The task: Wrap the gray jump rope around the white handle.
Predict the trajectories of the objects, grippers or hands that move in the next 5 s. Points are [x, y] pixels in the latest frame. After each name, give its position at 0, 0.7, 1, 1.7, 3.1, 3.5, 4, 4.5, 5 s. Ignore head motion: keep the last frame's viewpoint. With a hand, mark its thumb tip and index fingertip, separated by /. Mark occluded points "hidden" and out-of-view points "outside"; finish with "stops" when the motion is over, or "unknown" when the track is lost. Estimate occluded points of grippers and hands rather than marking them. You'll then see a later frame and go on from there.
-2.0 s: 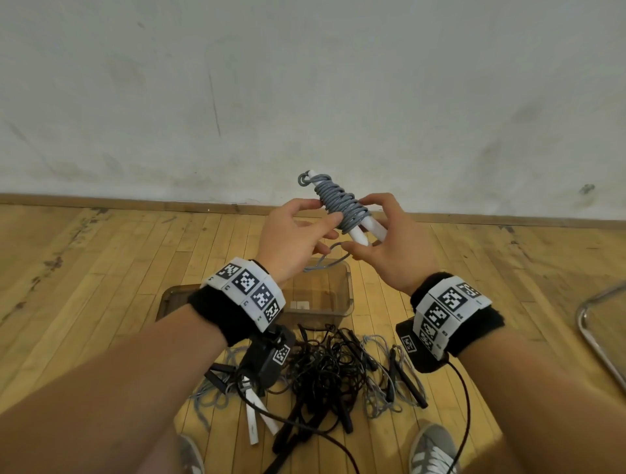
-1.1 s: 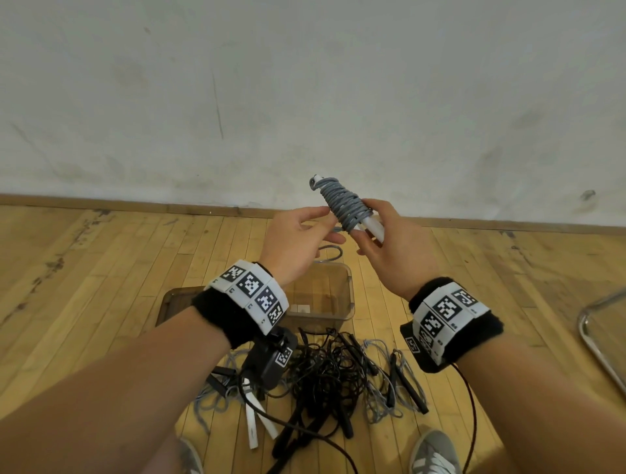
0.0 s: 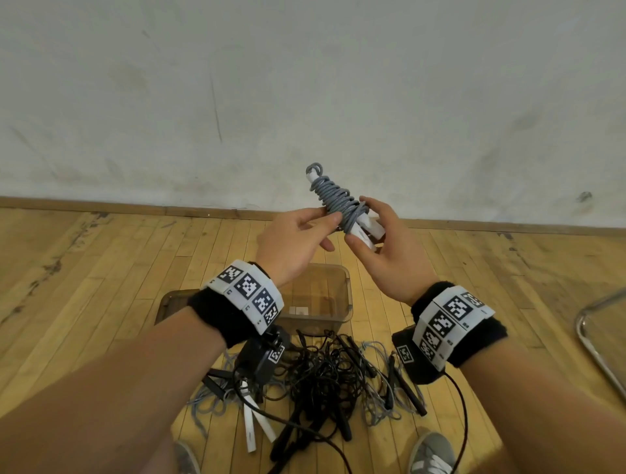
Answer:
gray jump rope with white handles: [342, 205] [343, 218] [344, 212] [345, 216] [352, 221] [352, 223] [347, 230] [347, 230] [353, 233]
left hand: [341, 207]/[345, 208] [332, 221]/[328, 219] [332, 217]/[334, 212] [332, 222]/[341, 226] [350, 228]/[356, 214] [353, 236]/[356, 222] [345, 244]/[344, 239] [339, 231]/[337, 226] [349, 233]/[353, 228]
right hand: [347, 235]/[361, 198] [353, 258]/[365, 219] [354, 227]/[363, 207] [341, 242]/[359, 207] [351, 226]/[359, 205] [358, 229]/[361, 204] [352, 236]/[345, 215] [351, 233]/[345, 217] [359, 226]/[353, 221]

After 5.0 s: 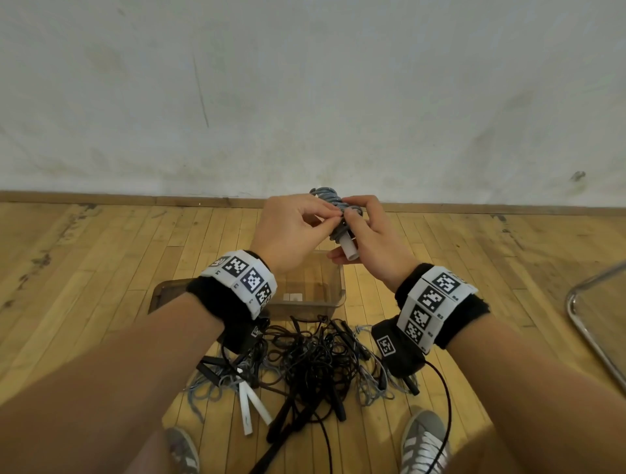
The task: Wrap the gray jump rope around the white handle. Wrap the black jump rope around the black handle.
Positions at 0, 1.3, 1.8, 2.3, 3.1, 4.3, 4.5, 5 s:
gray jump rope with white handles: [338, 215] [313, 223] [311, 278] [341, 402] [361, 446] stops
black jump rope with black handles: [325, 374] [325, 374] [325, 374] [325, 374] [325, 374] [328, 362] [323, 326] [335, 235]
left hand: [335, 215]/[340, 210] [316, 202]/[312, 192] [325, 255]/[315, 240] [336, 400]/[336, 386] [311, 392]/[314, 387] [325, 369]/[330, 371] [315, 324]/[323, 328] [301, 200]/[305, 196]
right hand: [346, 209]/[340, 203] [324, 226]/[335, 191] [312, 269]/[335, 230] [325, 407]/[335, 402] [355, 403]/[355, 398] [320, 350]/[327, 353] [308, 313]/[319, 312] [319, 217]/[330, 220]

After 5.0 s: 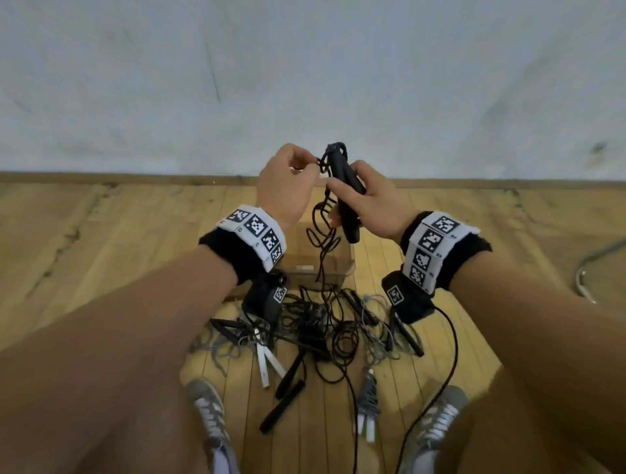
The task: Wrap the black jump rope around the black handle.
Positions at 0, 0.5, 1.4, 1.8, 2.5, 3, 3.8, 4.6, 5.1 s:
black jump rope with black handles: [343, 193] [350, 173] [363, 171] [357, 156] [349, 180] [366, 163] [348, 201] [373, 159] [360, 165]
left hand: [313, 166]/[316, 161] [327, 170]/[334, 158] [331, 181]/[340, 150] [354, 152]/[354, 153] [325, 157]/[336, 177] [343, 189]/[345, 192] [345, 175]/[328, 175] [341, 169]/[354, 174] [351, 161]/[356, 176]
right hand: [329, 180]/[339, 184] [332, 171]/[332, 170] [346, 167]/[345, 171] [332, 189]/[358, 194] [340, 192]/[341, 173] [358, 186]/[358, 169] [345, 224]/[334, 204] [362, 183]/[362, 173] [355, 186]/[357, 158]

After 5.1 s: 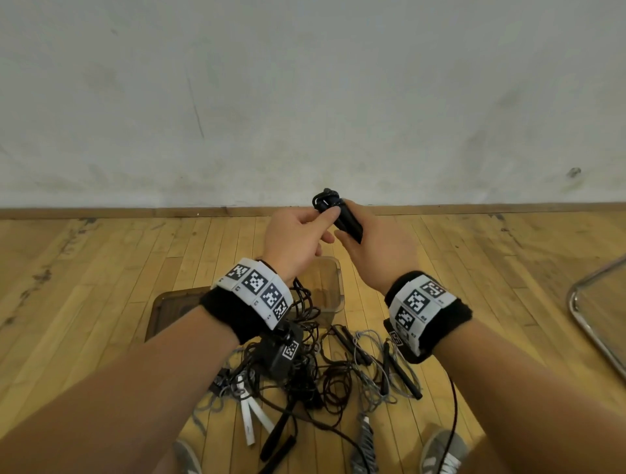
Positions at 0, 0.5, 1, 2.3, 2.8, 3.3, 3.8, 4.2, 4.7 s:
black jump rope with black handles: [340, 215] [327, 223] [337, 210] [343, 212] [366, 192] [340, 203] [329, 215] [333, 213] [344, 203]
left hand: [333, 203]/[339, 217] [310, 190]/[325, 214] [316, 204]/[308, 209] [320, 190]/[328, 211] [332, 246]/[350, 218] [318, 233]/[332, 216] [325, 196]/[324, 234] [318, 198]/[323, 228] [329, 227]/[329, 206]
right hand: [339, 227]/[340, 197] [321, 236]/[331, 195] [336, 230]/[343, 191] [338, 225]/[339, 192] [359, 212]/[369, 175] [352, 211]/[348, 186] [322, 239]/[329, 187] [332, 235]/[333, 198] [344, 225]/[350, 179]

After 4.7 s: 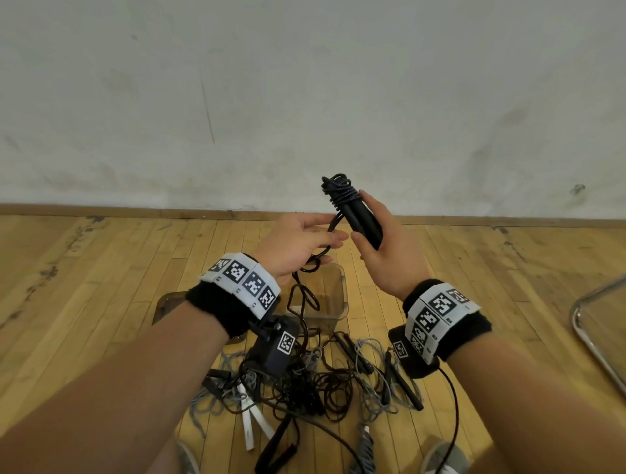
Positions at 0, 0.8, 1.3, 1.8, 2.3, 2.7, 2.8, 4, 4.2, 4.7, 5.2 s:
black jump rope with black handles: [355, 211] [343, 220] [370, 210] [355, 219] [354, 212] [342, 218] [338, 220] [355, 214] [352, 208] [339, 219] [353, 209]
left hand: [340, 235]/[340, 214] [327, 198]/[340, 215] [340, 231]/[352, 221] [345, 239]/[353, 244] [331, 215]/[341, 222] [332, 204]/[335, 221] [331, 203]/[333, 220] [331, 215]/[341, 218] [328, 212]/[341, 212] [335, 203]/[341, 213] [338, 203]/[342, 220]
right hand: [354, 233]/[362, 188] [336, 236]/[346, 202] [362, 236]/[379, 191] [352, 244]/[363, 202] [351, 236]/[364, 190] [352, 234]/[347, 201] [343, 241]/[342, 203] [351, 241]/[361, 200] [358, 229]/[361, 195] [337, 243]/[352, 195] [351, 237]/[358, 199]

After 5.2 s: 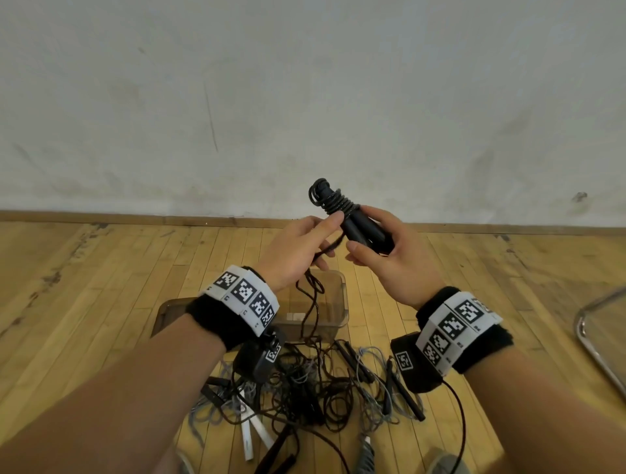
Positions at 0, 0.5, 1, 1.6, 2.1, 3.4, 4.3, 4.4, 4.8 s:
left hand: [337, 211]/[341, 228] [338, 229]/[340, 223] [341, 215]/[332, 211] [337, 218]/[347, 218] [342, 227]/[332, 212] [333, 216]/[334, 217] [339, 249]/[346, 235] [332, 257]/[346, 236] [336, 253]/[342, 227]
right hand: [349, 244]/[357, 207] [357, 246]/[369, 210] [346, 241]/[351, 210] [347, 244]/[353, 211] [351, 248]/[363, 213] [347, 236]/[361, 193] [357, 234]/[363, 198] [370, 221]/[364, 196] [360, 230]/[362, 193]

